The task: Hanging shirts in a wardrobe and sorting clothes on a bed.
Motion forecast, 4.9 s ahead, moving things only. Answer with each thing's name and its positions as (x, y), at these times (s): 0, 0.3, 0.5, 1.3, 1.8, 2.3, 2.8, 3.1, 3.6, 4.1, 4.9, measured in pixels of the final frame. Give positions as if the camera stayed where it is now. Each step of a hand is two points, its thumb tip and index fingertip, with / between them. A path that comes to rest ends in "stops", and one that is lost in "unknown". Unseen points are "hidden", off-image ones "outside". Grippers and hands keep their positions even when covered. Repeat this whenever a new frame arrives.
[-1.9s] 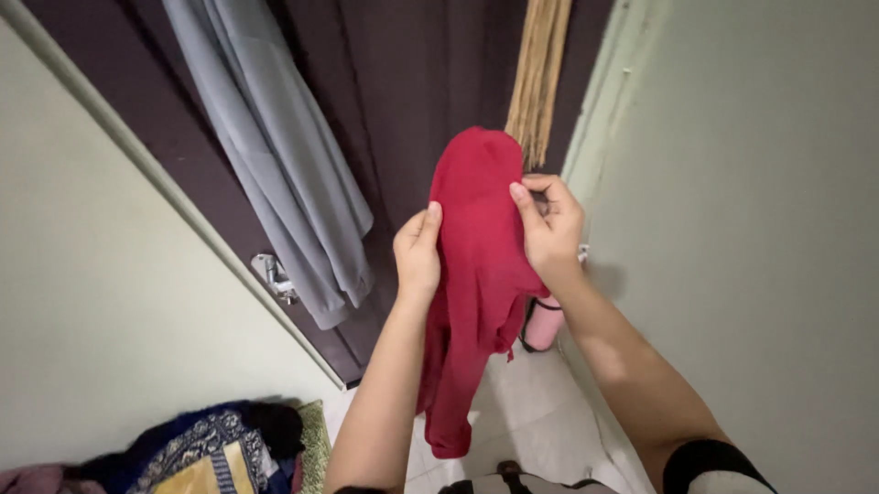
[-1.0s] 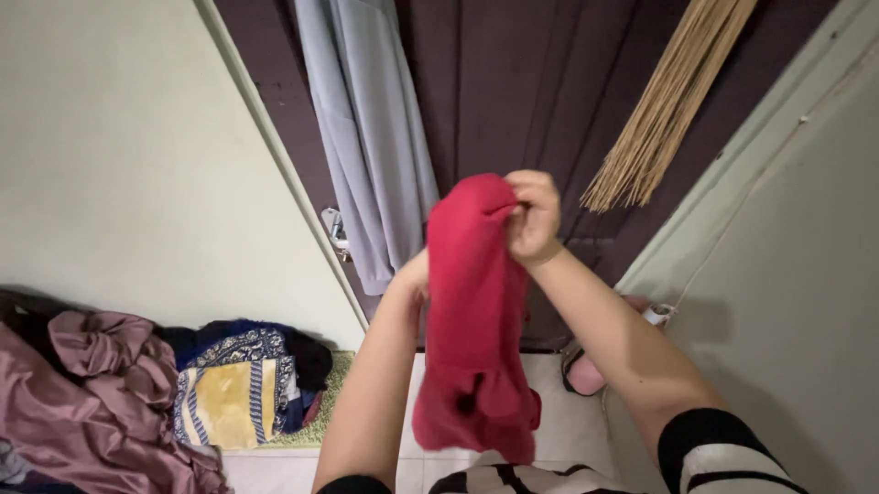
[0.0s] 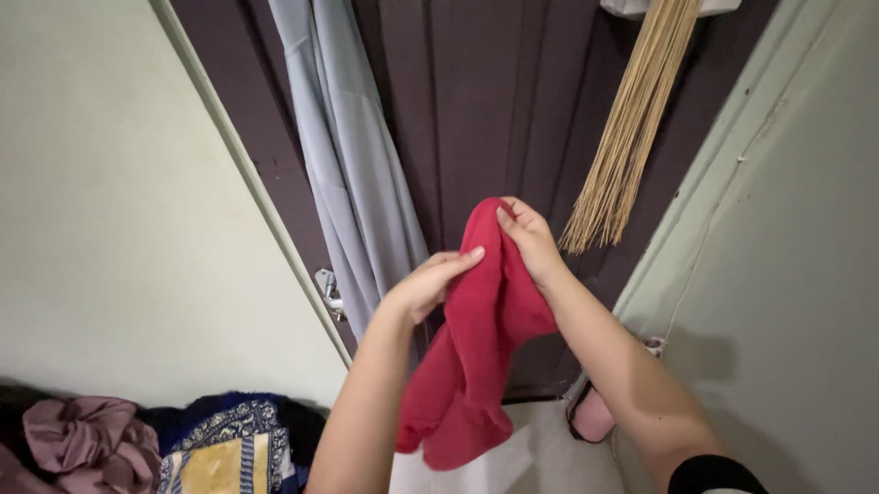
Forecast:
red garment: (478, 327) (463, 315) (470, 315) (499, 333) (507, 290) (491, 274) (572, 128) (566, 125) (559, 128) (551, 135) (547, 136)
left hand: (474, 248)/(486, 254) (435, 189)/(448, 192) (461, 197)/(462, 180) (484, 238)/(487, 254) (491, 190)/(495, 170) (473, 219)/(470, 194) (497, 274)/(504, 252) (481, 216)/(482, 206) (471, 228)/(470, 226) (495, 243)/(488, 240) (459, 299)/(456, 300)
right hand: (498, 213)/(486, 210) (481, 231)/(455, 229) (487, 297)/(481, 235) (521, 259)/(509, 254) (495, 308)/(530, 236) (499, 223)/(531, 181) outside outside outside (541, 120)/(582, 73) (520, 302)/(522, 260)

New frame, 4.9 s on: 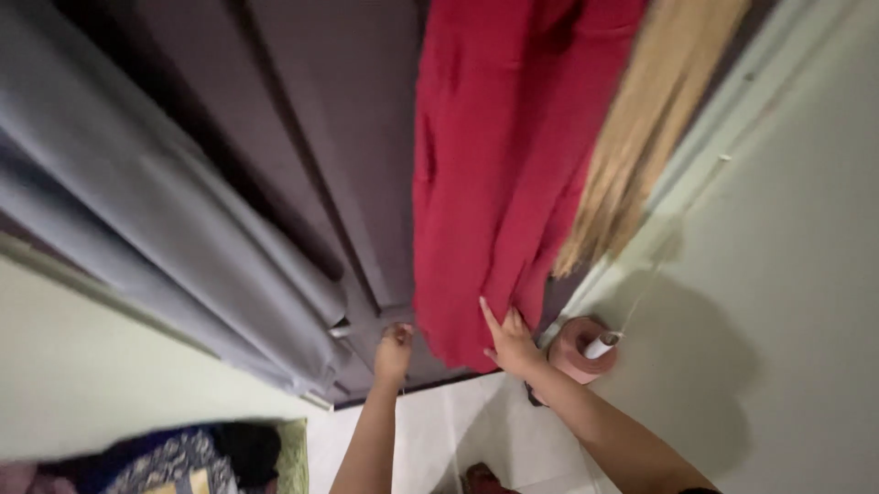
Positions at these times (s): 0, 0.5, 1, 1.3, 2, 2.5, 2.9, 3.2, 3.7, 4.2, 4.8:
left hand: (408, 330)/(406, 329) (374, 407)/(372, 399) outside outside outside outside outside outside outside outside outside
right hand: (481, 343)/(481, 295) (409, 411)/(408, 377) outside outside outside outside outside outside outside outside outside

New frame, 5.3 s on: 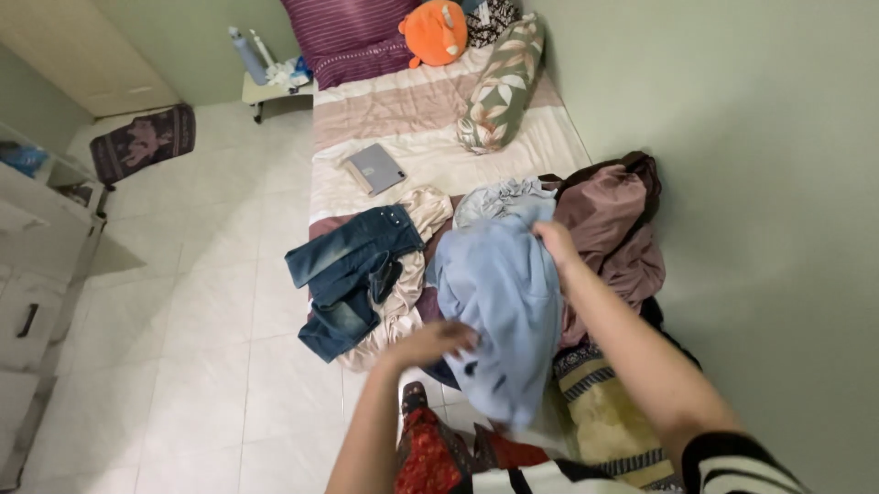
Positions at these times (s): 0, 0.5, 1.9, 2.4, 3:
light blue shirt: (501, 302) (491, 294) (428, 371) (467, 382) (497, 361)
left hand: (470, 335)/(472, 324) (427, 287)/(431, 265) (393, 343)/(391, 321) (488, 324)/(491, 299) (482, 335)/(484, 305)
right hand: (533, 234)/(528, 240) (510, 221)/(505, 220) (411, 329)/(402, 309) (492, 411)/(492, 394) (562, 341)/(557, 327)

